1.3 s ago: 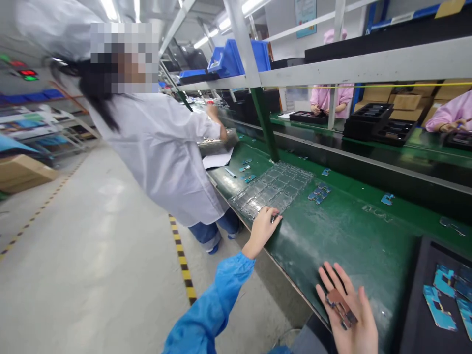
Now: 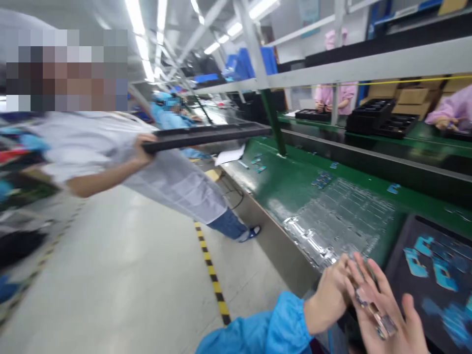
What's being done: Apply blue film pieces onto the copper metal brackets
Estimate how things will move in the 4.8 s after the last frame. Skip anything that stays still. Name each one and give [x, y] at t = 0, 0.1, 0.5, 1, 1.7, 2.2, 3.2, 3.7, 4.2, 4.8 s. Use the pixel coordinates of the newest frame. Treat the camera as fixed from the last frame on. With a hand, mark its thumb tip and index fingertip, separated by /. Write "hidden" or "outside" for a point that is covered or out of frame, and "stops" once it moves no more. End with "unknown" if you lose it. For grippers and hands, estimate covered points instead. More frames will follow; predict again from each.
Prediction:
clear plastic compartment tray: [335, 216] [342, 221] [340, 226] stops
copper metal bracket: [376, 313] [377, 310] [349, 272] [345, 257] [375, 210] [382, 208] stops
copper metal bracket: [434, 202] [434, 202] [434, 202] [434, 202] [434, 202] [434, 202] outside [450, 284] [414, 291] [410, 306]
right hand: [407, 286]/[369, 260] [405, 281]/[369, 257] [373, 253]/[352, 240] [376, 245]/[344, 230] [357, 269]/[356, 248] [325, 289]/[327, 268] unknown

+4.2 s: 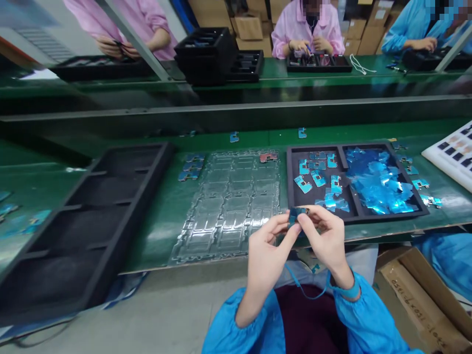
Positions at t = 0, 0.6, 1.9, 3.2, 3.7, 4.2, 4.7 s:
copper metal bracket: [297, 215] [298, 229] [277, 230] [270, 167] [268, 165] stops
copper metal bracket: [302, 134] [302, 134] [302, 134] [302, 134] [302, 134] [302, 134] [332, 133]
blue film piece: hidden [297, 228] [279, 238] hidden hidden hidden hidden
left hand: [301, 226]/[300, 220] [299, 237]/[299, 233] [271, 229]/[275, 221] [264, 166]/[267, 168] [265, 171]/[271, 170] [264, 168]/[271, 163] [336, 134]/[332, 130]
right hand: [302, 212]/[295, 218] [306, 214]/[297, 233] [288, 243]/[281, 237] [343, 201]/[349, 183] [341, 204]/[343, 187] [342, 207]/[342, 190] [343, 216]/[336, 200]

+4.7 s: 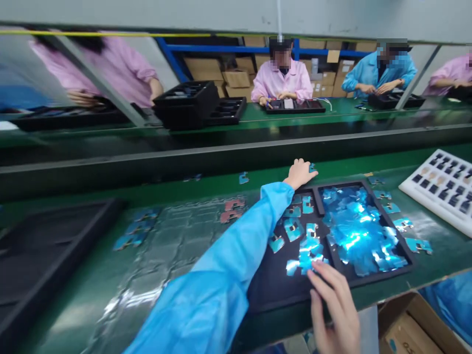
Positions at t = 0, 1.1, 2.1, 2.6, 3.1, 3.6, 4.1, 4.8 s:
copper metal bracket: [311, 167] outside outside outside outside outside outside [217, 238]
blue film piece: hidden hidden hidden hidden outside [197, 348] [285, 300] hidden
left hand: [312, 173]/[308, 168] [226, 323]/[223, 322] outside [190, 344]/[195, 325] outside/[197, 340] [177, 335]/[188, 317] [183, 295]/[188, 285] [227, 233]/[236, 231]
right hand: [318, 293]/[306, 275] [236, 303]/[232, 315] unknown

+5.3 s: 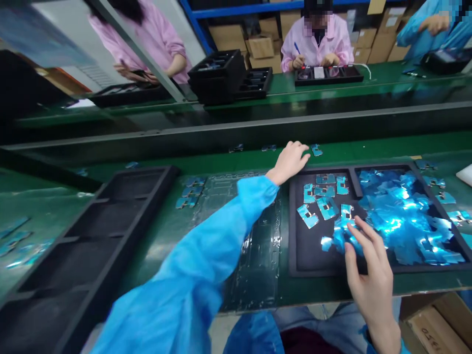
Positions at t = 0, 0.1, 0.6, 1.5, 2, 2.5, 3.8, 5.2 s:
copper metal bracket: [316, 150] [317, 151] [316, 165] [310, 251] [305, 249] [299, 255] [288, 251] [208, 259]
blue film piece: hidden hidden hidden hidden [302, 262] hidden [284, 287] hidden
left hand: [306, 158]/[307, 154] [318, 152]/[315, 146] [326, 171]/[324, 163] [308, 277]/[306, 267] [300, 274]/[298, 265] [290, 288]/[290, 272] [273, 276]/[275, 260] [145, 280]/[172, 276]
right hand: [350, 246]/[347, 227] [350, 248]/[348, 228] [355, 238]/[354, 216] [325, 259]/[317, 264] [328, 258]/[312, 252] [304, 276]/[287, 283] [296, 306]/[286, 314] [289, 261]/[292, 235]

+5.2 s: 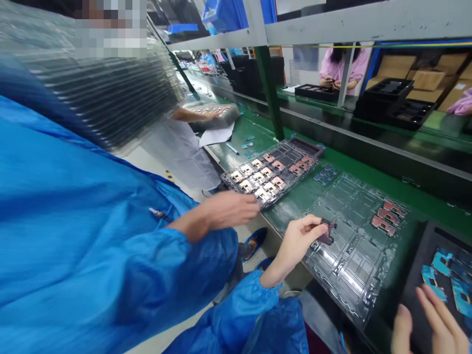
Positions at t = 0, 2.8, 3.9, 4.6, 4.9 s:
copper metal bracket: hidden outside outside [455, 345] outside
left hand: [332, 225]/[328, 231] outside outside outside/[437, 329] [447, 353]/[443, 339]

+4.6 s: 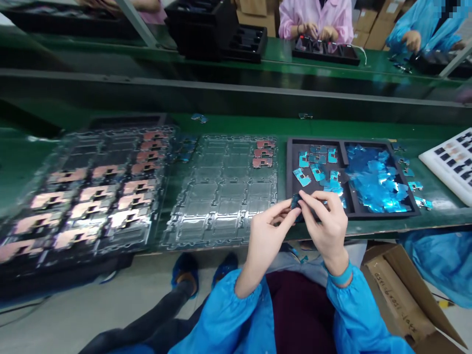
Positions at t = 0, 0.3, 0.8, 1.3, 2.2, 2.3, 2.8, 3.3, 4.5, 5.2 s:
copper metal bracket: [296, 205] [298, 209] [295, 207] [281, 196] [262, 170] [263, 171] stops
copper metal bracket: [305, 116] [305, 116] [305, 116] [305, 116] [305, 116] [305, 116] [305, 116] [386, 97] [322, 203] [315, 216]
left hand: [302, 209]/[299, 202] [298, 212]/[301, 206] [293, 204]/[298, 201] [278, 191]/[282, 187] [262, 167]/[264, 169] [262, 167]/[265, 170] [296, 132]/[298, 135] [333, 120]/[331, 119] [320, 213]/[311, 211] [303, 215]/[304, 207]
right hand: [307, 204]/[299, 194] [309, 206]/[300, 200] [297, 222]/[292, 216] [304, 230]/[297, 232] [344, 193]/[355, 175] [345, 193]/[355, 175] [350, 195]/[353, 179] [344, 205]/[341, 190] [319, 193]/[313, 199] [317, 208]/[309, 203]

